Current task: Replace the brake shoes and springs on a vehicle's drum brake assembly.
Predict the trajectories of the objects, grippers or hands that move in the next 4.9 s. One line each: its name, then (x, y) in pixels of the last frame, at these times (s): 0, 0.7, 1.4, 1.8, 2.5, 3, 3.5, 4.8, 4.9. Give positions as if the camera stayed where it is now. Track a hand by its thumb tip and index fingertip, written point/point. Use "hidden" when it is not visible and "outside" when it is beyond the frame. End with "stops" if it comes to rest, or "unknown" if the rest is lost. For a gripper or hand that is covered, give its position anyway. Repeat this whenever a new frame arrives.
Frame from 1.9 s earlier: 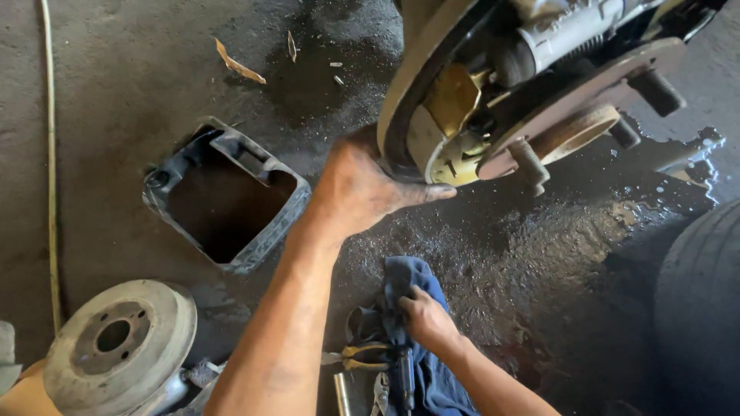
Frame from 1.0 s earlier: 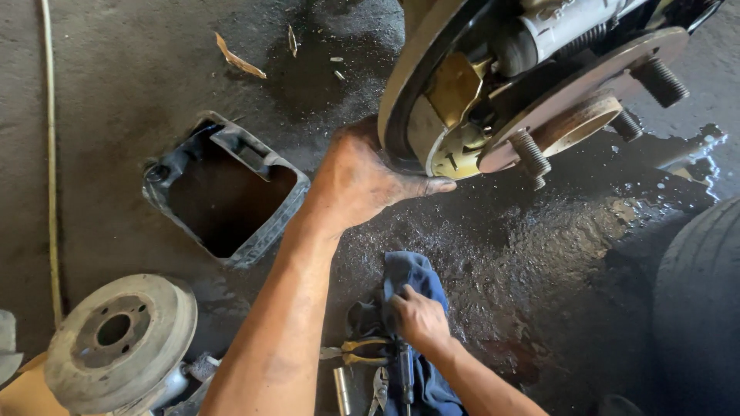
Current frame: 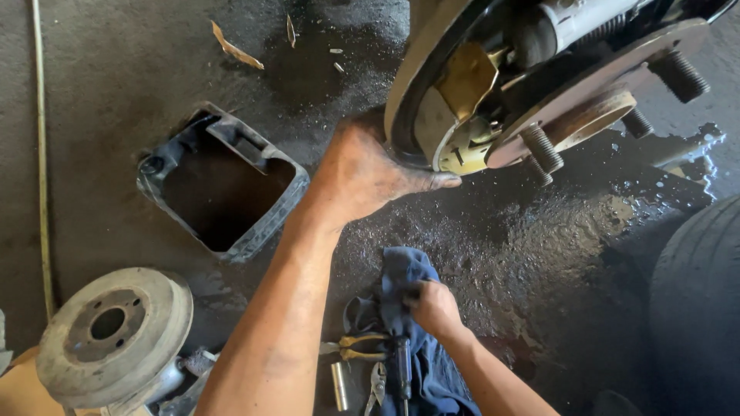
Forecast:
metal deep socket: (339, 386) (339, 386) (373, 352) (445, 327) hidden hidden hidden (475, 217) (476, 218)
small round spring retainer cap: (401, 296) (401, 296) (401, 296) (401, 296) hidden hidden hidden (449, 168) (448, 168)
right hand: (410, 301)/(410, 297) (408, 309)/(401, 306) (370, 365)/(363, 349) (442, 326)/(445, 289) (401, 304)/(406, 316) (405, 300)/(412, 311) (409, 307)/(413, 310) (473, 173)/(463, 178) (472, 171)/(463, 177)

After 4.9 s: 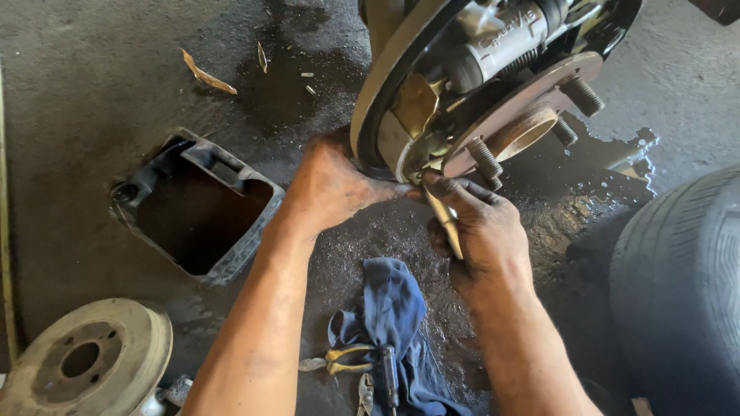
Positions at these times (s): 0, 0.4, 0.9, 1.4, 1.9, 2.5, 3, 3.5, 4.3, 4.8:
metal deep socket: (444, 220) (446, 213) (446, 212) (438, 208) (445, 200) (448, 210) (448, 201) (447, 203) (446, 201) (441, 207)
small round spring retainer cap: (419, 177) (423, 173) (425, 173) (419, 170) (426, 160) hidden hidden hidden hidden hidden
left hand: (410, 189)/(386, 163) (406, 184)/(382, 160) (410, 181)/(383, 160) (411, 177)/(383, 162) (415, 186)/(387, 151) (402, 197)/(404, 146) (382, 143)/(387, 155) (383, 144)/(387, 154) (386, 137)/(392, 149) (380, 147)/(389, 155)
right hand: (438, 178)/(431, 184) (452, 181)/(439, 182) (442, 187)/(444, 185) (440, 176)/(435, 185) (440, 169)/(451, 148) (446, 187)/(449, 144) (439, 199)/(461, 184) (436, 199)/(455, 184) (435, 199)/(455, 181) (429, 200)/(444, 181)

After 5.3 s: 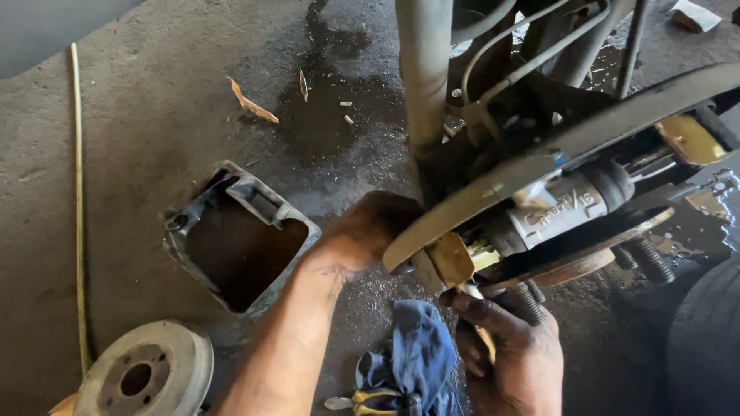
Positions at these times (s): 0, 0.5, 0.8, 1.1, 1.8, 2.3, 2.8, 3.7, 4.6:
left hand: (418, 226)/(419, 240) (422, 225)/(424, 240) (424, 222)/(426, 236) (427, 226)/(433, 237) (424, 229)/(440, 228) (424, 237)/(436, 211) (423, 234)/(438, 215) (422, 226)/(438, 216) (421, 226)/(437, 229)
right hand: (467, 306)/(479, 289) (471, 303)/(481, 284) (472, 304)/(480, 291) (467, 304)/(481, 279) (467, 301)/(469, 298) (473, 295)/(478, 282) (475, 296)/(476, 296) (464, 292)/(469, 299) (468, 294)/(468, 300)

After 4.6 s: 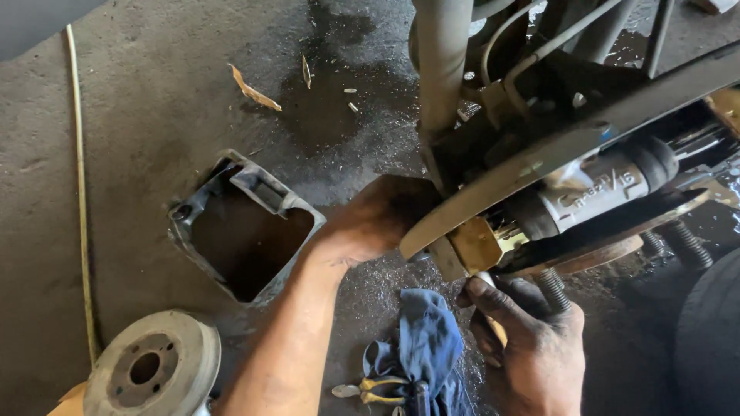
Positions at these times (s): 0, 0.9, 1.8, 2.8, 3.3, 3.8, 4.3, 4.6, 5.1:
metal deep socket: (491, 310) (491, 314) (489, 313) (483, 327) (483, 316) (493, 314) (469, 370) (433, 405) outside
left hand: (430, 213)/(446, 216) (429, 214)/(436, 222) (408, 217)/(414, 208) (419, 228)/(421, 236) (424, 225)/(433, 239) (404, 220)/(425, 216) (389, 254)/(404, 228) (400, 278)/(400, 252) (440, 270)/(367, 217)
right hand: (480, 283)/(479, 289) (481, 288)/(485, 291) (478, 286)/(477, 298) (480, 296)/(470, 307) (475, 292)/(488, 295) (476, 312)/(470, 287) (459, 370)/(449, 344) (429, 405)/(429, 398) (434, 375)/(421, 362)

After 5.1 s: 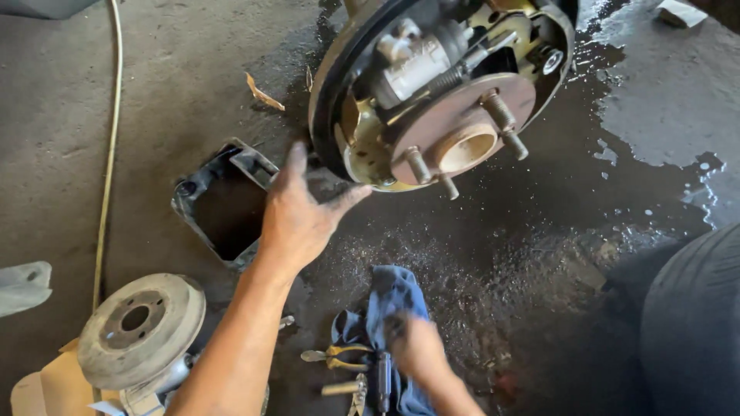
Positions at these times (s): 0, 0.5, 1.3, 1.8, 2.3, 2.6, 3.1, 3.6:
left hand: (367, 195)/(315, 152) (316, 141)/(295, 105) (299, 106)/(296, 93) (294, 109)/(285, 106) (292, 169)/(287, 163) (276, 205)/(268, 196) (314, 285)/(296, 278) (213, 294)/(211, 290)
right hand: (394, 336)/(385, 324) (437, 227)/(435, 222) (440, 218)/(436, 205) (467, 170)/(472, 181) (498, 176)/(488, 180) (503, 170)/(499, 181) (481, 187)/(481, 187) (462, 215)/(467, 176)

